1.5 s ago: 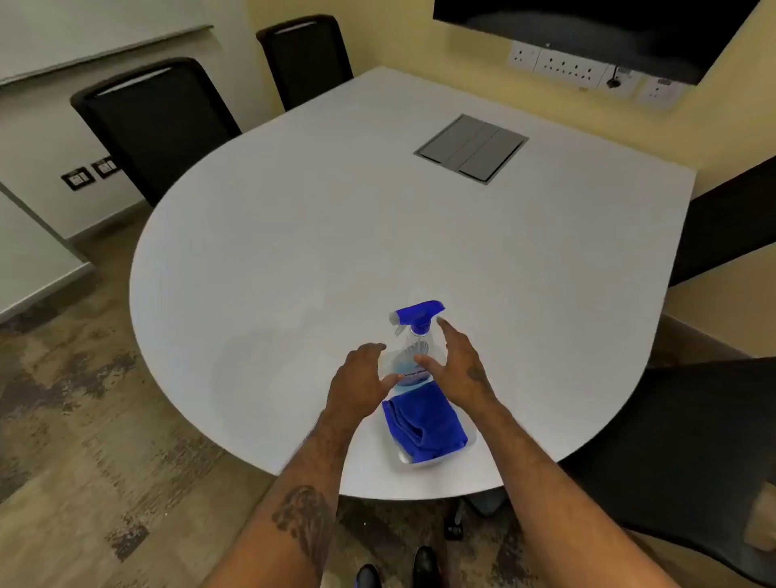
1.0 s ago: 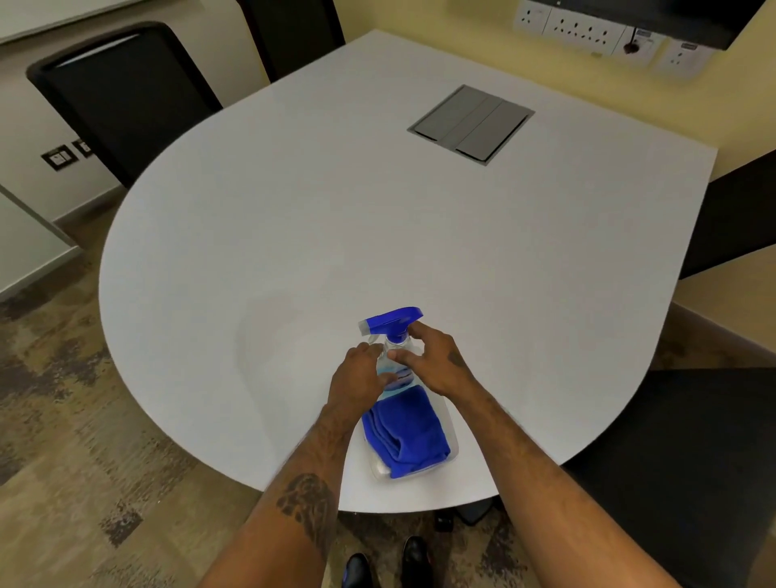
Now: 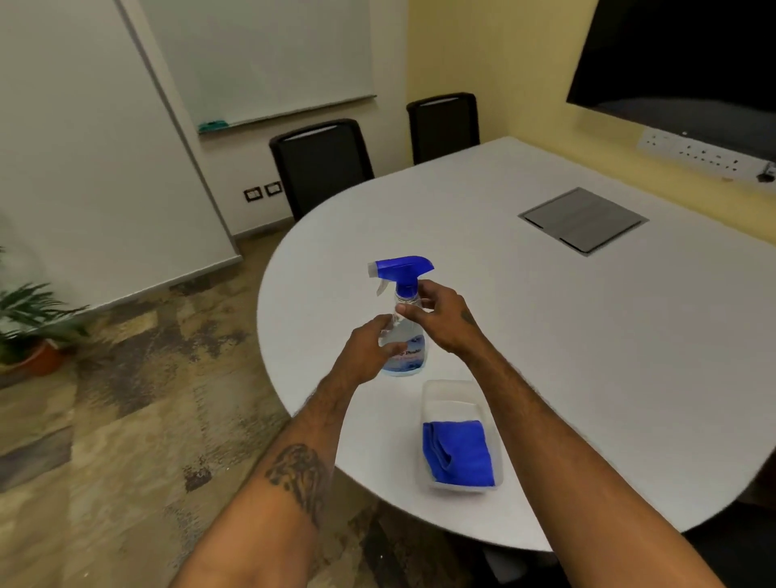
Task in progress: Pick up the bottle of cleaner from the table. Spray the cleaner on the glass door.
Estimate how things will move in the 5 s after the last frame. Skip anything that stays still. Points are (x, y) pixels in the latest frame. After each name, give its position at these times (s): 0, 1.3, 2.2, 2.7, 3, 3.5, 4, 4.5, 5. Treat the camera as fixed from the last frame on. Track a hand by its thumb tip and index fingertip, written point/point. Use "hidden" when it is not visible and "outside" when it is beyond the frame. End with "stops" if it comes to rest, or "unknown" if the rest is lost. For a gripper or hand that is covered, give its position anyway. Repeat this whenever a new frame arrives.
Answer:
clear spray bottle with blue trigger head: (405, 319) outside hidden hidden hidden hidden hidden hidden hidden
left hand: (406, 343)/(396, 324) outside unknown
right hand: (398, 305)/(407, 288) outside unknown

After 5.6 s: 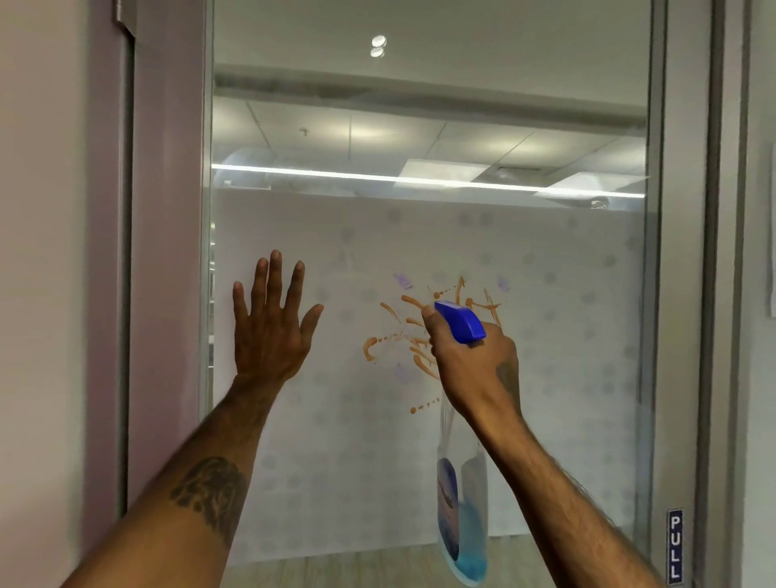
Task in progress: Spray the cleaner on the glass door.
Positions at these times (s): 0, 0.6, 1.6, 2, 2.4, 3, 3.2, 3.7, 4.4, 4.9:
clear spray bottle with blue trigger head: (461, 440) (462, 445) (463, 444) (517, 456) (571, 461) (582, 550) (548, 578) (498, 516) outside outside
left hand: (317, 307)/(293, 264) (317, 307)/(292, 263) (317, 307)/(292, 263) (316, 307)/(291, 262) (316, 307)/(292, 262) (317, 306)/(292, 261) (318, 307)/(293, 262) (318, 309)/(294, 263) (448, 432)/(440, 410) outside
right hand: (433, 307)/(438, 341) (429, 316)/(454, 351) (420, 318)/(448, 344) (490, 320)/(510, 348) (554, 330)/(579, 352) (540, 409)/(548, 442) (496, 429)/(515, 478) (448, 373)/(469, 418) (622, 460)/(607, 461) outside

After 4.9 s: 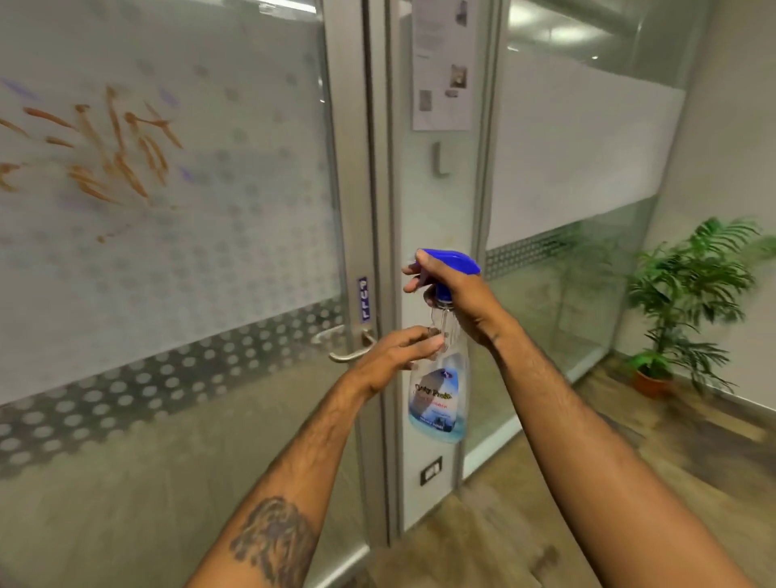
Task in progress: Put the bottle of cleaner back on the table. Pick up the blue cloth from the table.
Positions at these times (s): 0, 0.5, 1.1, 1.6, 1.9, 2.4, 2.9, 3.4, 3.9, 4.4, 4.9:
clear spray bottle with blue trigger head: (443, 348) (642, 361) outside outside outside hidden hidden hidden hidden hidden hidden
left hand: (441, 342)/(447, 346) (649, 392)/(639, 373) outside outside outside unknown
right hand: (416, 252)/(408, 270) (635, 276)/(621, 291) outside outside outside unknown

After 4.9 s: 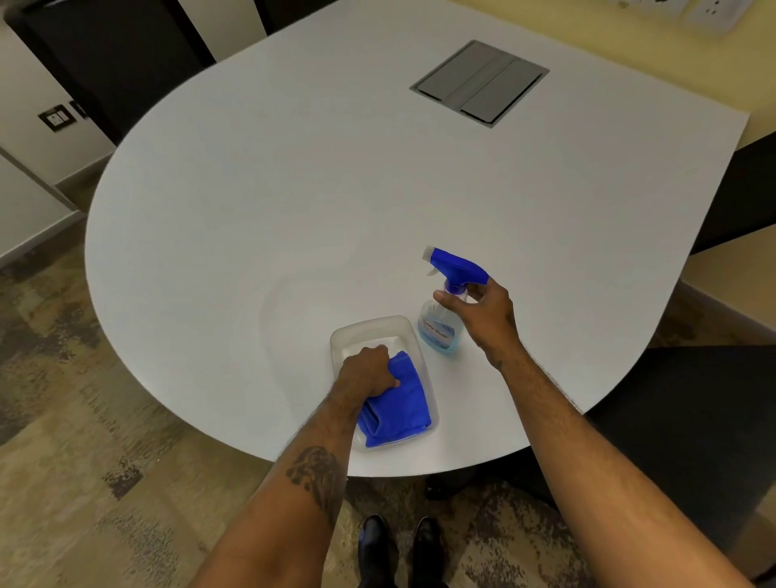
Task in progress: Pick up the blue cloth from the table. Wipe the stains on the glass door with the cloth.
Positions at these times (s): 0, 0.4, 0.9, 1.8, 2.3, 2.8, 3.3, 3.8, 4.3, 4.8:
folded blue cloth: (395, 400) (384, 367) (329, 389) hidden hidden hidden hidden hidden hidden hidden
left hand: (401, 380)/(382, 363) (392, 347)/(373, 327) (312, 328)/(309, 308) unknown
right hand: (438, 294)/(461, 274) (460, 318)/(482, 306) (349, 353)/(361, 309) unknown

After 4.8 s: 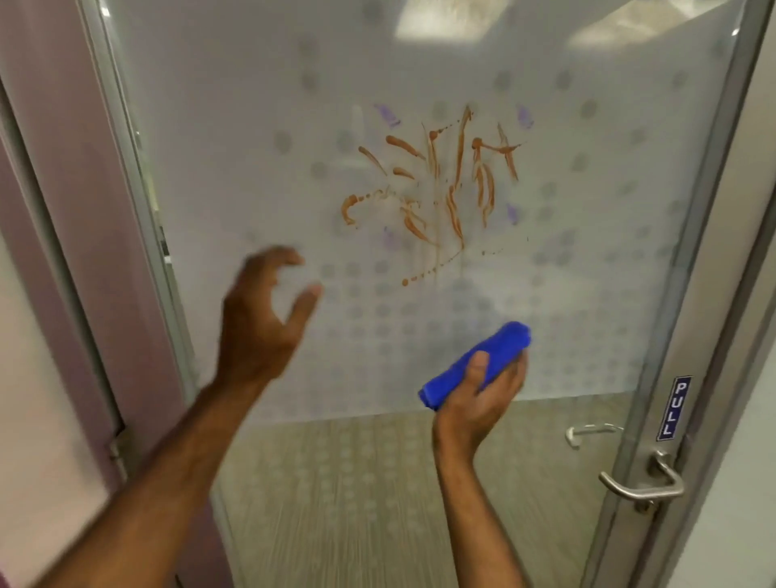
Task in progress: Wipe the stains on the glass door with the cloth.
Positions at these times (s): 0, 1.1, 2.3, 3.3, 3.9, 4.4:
folded blue cloth: (475, 365) (458, 348) (529, 268) (449, 177) (388, 158) (418, 126)
left hand: (316, 285)/(301, 261) (268, 174)/(237, 126) (284, 184)/(251, 123) stops
right hand: (487, 356)/(516, 346) (436, 346)/(470, 324) (518, 273)/(548, 234) (410, 190)/(432, 132) (350, 182)/(359, 122) (380, 134)/(398, 71)

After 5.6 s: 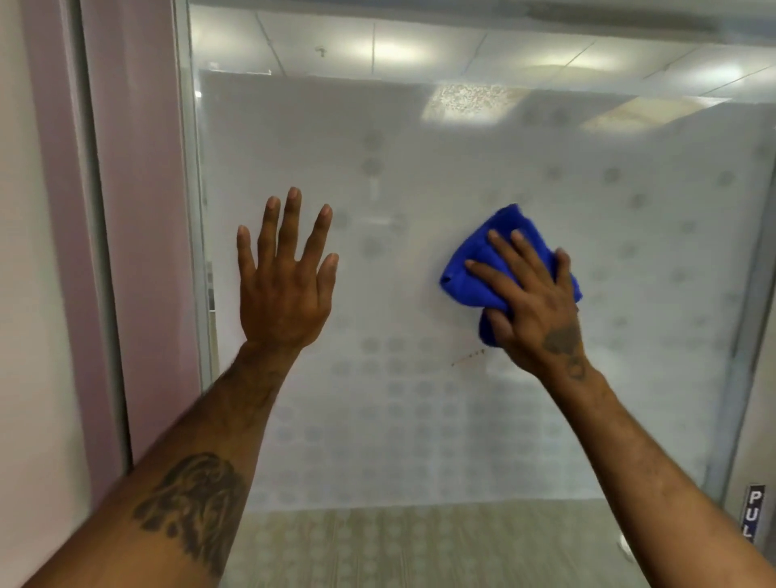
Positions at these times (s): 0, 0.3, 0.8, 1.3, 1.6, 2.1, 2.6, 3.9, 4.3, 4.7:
folded blue cloth: (509, 274) (516, 330) (446, 396) (400, 379) (494, 414) (519, 364) (566, 288) (428, 214) (480, 285) (574, 347)
right hand: (491, 299)/(475, 261) (493, 351)/(490, 301) (426, 421)/(415, 384) (366, 403)/(369, 357) (464, 439)/(478, 386) (485, 384)/(503, 331) (526, 285)/(558, 245) (383, 234)/(397, 186) (461, 311)/(448, 277) (544, 338)/(573, 310)

